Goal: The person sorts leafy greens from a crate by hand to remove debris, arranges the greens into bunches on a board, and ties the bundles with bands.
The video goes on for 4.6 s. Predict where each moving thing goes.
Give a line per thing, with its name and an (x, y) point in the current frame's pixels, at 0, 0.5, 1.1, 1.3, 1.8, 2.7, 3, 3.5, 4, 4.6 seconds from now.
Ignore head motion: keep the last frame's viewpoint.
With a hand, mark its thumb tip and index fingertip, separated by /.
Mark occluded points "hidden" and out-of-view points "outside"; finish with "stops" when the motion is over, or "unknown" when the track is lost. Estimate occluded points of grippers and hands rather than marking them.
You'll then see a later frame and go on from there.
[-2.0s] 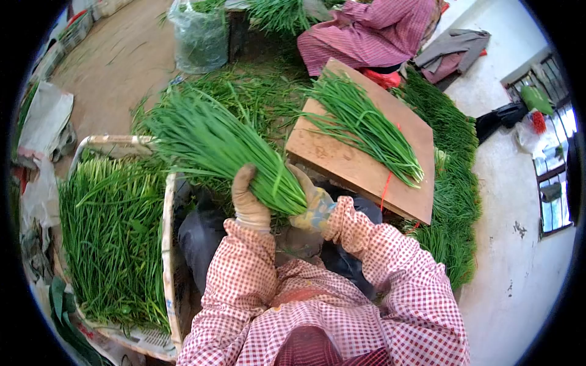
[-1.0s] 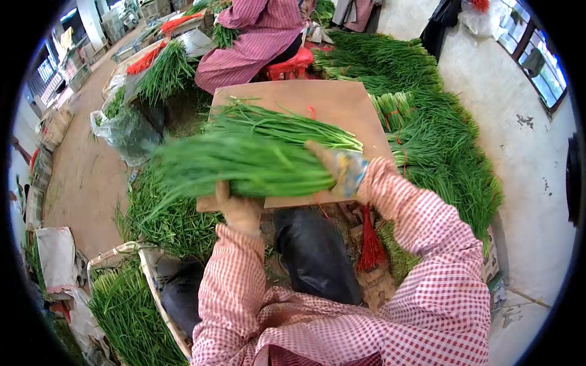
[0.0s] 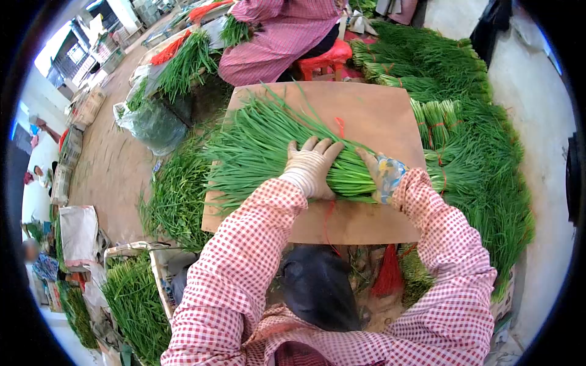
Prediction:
large bunch of green chives: (279, 156) (264, 160) (272, 172) (268, 168) (263, 165) (275, 163) (280, 163) (272, 171) (270, 168) (290, 167)
red tying band: (330, 210) (330, 210) (330, 210) (330, 210) (330, 210) (330, 210) (330, 210) (362, 151) (333, 166) (334, 176)
left hand: (329, 198)/(337, 143) (332, 198)/(330, 148) (263, 157)/(259, 143) (242, 135)/(237, 132) (202, 127)/(201, 126) (330, 206)/(344, 147) (332, 207)/(340, 153) (333, 209)/(340, 158) (334, 209)/(342, 162) (333, 206)/(347, 156)
right hand: (377, 194)/(361, 148) (346, 204)/(340, 148) (352, 210)/(340, 159) (351, 209)/(340, 160) (352, 209)/(340, 160) (352, 203)/(349, 160) (342, 152)/(343, 138) (362, 129)/(364, 125) (330, 169)/(328, 163) (335, 235)/(322, 216)

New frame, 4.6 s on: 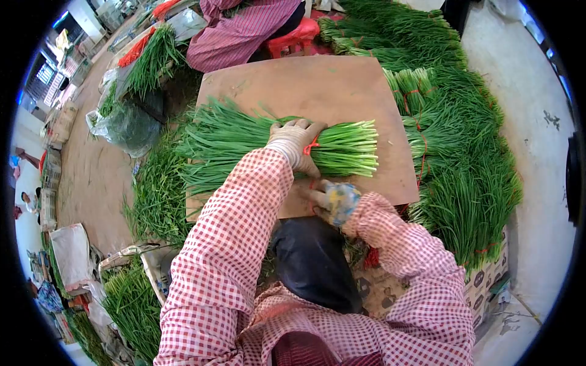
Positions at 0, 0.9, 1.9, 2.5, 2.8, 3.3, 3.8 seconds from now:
large bunch of green chives: (266, 143) (258, 148) (255, 147) (260, 149) (259, 150) (270, 153) (268, 159)
red tying band: (311, 148) (346, 146) (334, 141) (322, 147) (324, 161) (323, 152) (342, 165)
left hand: (315, 177)/(322, 126) (318, 177)/(319, 125) (320, 177)/(316, 127) (321, 168)/(317, 125) (313, 170)/(315, 119) (332, 159)/(337, 164) (339, 165)/(342, 173)
right hand: (320, 207)/(305, 189) (337, 152)/(340, 131) (328, 147)/(331, 112) (315, 188)/(311, 168) (334, 202)/(340, 202) (350, 168)/(341, 149) (375, 139)/(364, 123)

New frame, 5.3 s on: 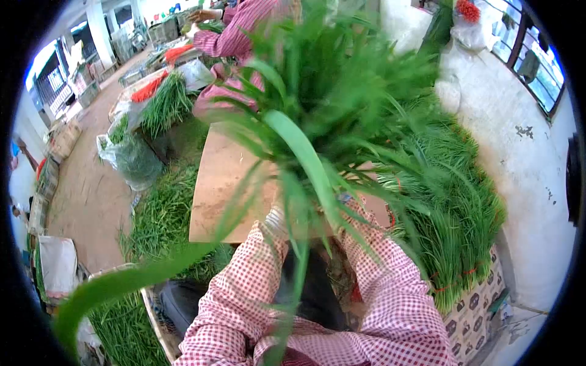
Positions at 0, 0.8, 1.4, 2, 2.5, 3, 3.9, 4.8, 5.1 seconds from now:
large bunch of green chives: (320, 119) (254, 190) (285, 194) (301, 192) (395, 291) (491, 277) (398, 155) stops
red tying band: hidden (301, 194) (299, 199) (297, 205) (411, 298) (496, 280) (381, 155) stops
left hand: (312, 184)/(306, 167) (308, 205)/(309, 151) (294, 212)/(295, 180) (315, 217)/(319, 172) (369, 309)/(409, 285) (364, 253)/(375, 230) (362, 239)/(378, 208) (355, 227)/(379, 207) (356, 226)/(376, 206)
right hand: (296, 177)/(298, 149) (304, 196)/(305, 185) (300, 194)/(287, 196) (332, 262)/(331, 253) (409, 305)/(400, 285) (486, 282)/(496, 274) (406, 185)/(407, 172) (370, 302)/(372, 303) (378, 284)/(383, 284)

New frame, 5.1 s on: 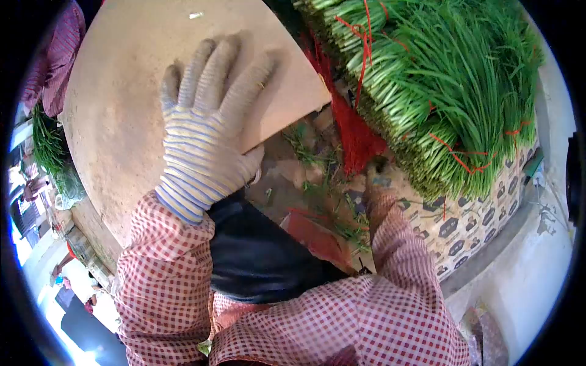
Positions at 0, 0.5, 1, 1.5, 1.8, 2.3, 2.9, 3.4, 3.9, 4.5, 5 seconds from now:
red tying band: hidden (351, 119) (105, 139) (206, 213) (151, 203) hidden hidden hidden hidden hidden hidden
left hand: (245, 129)/(266, 59) (253, 135)/(269, 58) (158, 198)/(133, 151) (172, 316)/(159, 311) (209, 334)/(194, 328) (212, 345)/(206, 346) (184, 296)/(182, 307) (184, 319)/(179, 324) (226, 327)/(228, 326) (224, 326)/(230, 320) (228, 335)/(233, 322)
right hand: (376, 154)/(386, 148) (342, 153)/(340, 151) (72, 148)/(101, 103) (113, 169)/(102, 133) (94, 198)/(77, 180) (157, 300)/(144, 290) (133, 271)/(132, 274) (156, 261)/(146, 247) (200, 330)/(195, 335) (213, 325)/(213, 331) (221, 321)/(221, 326)

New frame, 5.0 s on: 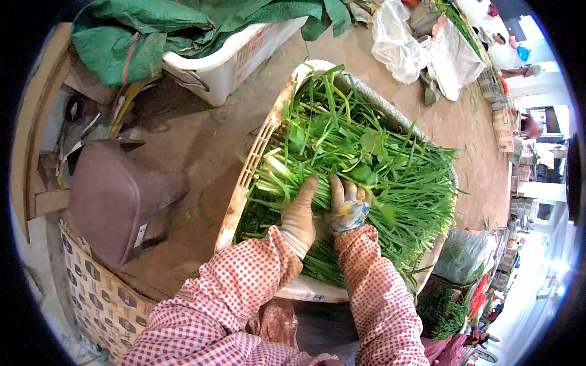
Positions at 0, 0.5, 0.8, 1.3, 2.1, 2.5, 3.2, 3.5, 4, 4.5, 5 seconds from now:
broad-leaved weed sprig: (364, 160) (364, 160) (364, 160) (356, 155) (529, 233) (506, 274) (449, 317) (384, 338) (384, 338) hidden hidden
pair of chive stalks: hidden hidden hidden hidden (474, 180) (460, 228) (448, 240) (473, 290) (442, 291) (457, 347) (341, 192)
left hand: (318, 184)/(302, 177) (315, 184)/(297, 185) (305, 178)/(301, 193) (311, 191)/(288, 183) (307, 172)/(308, 172) (345, 255)/(307, 212) (443, 234)/(457, 234) (470, 287)/(483, 286) (432, 295)/(448, 284) (433, 353)/(456, 337) (276, 196)/(283, 191)
right hand: (330, 198)/(333, 174) (356, 205)/(357, 189) (351, 176)/(343, 129) (365, 186)/(370, 168) (511, 251)/(514, 240) (481, 291)/(487, 277) (424, 331)/(430, 323) (443, 333)/(471, 326) (434, 329)/(440, 326) (465, 345)/(472, 331) (347, 208)/(353, 181)

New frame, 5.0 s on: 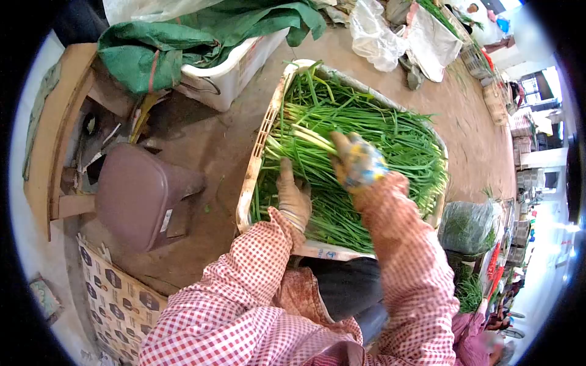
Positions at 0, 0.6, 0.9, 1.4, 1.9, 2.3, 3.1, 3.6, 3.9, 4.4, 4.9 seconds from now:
small broad-leaved weed sprig: hidden (317, 163) (317, 163) (308, 160) (378, 178) (453, 269) hidden hidden hidden hidden hidden
handful of green chives: hidden (314, 191) (321, 196) (313, 198) (323, 193) (326, 196) (309, 179) (324, 185) (345, 189) (399, 243) (423, 265)
left hand: (282, 160)/(288, 166) (289, 157)/(302, 157) (287, 161)/(296, 163) (289, 159)/(299, 159) (291, 155)/(303, 155) (290, 155)/(299, 156) (301, 156)/(306, 156) (307, 160)/(315, 158) (332, 182)/(357, 176) (375, 194)/(374, 174) (324, 138)/(322, 132)
right hand: (336, 157)/(338, 137) (335, 201)/(330, 190) (342, 156)/(350, 149) (310, 159)/(315, 148) (389, 156)/(386, 154) (465, 260)/(471, 254) (309, 188)/(311, 153) (341, 173)/(348, 133) (332, 212)/(358, 143) (426, 242)/(442, 231) (455, 281)/(463, 269)

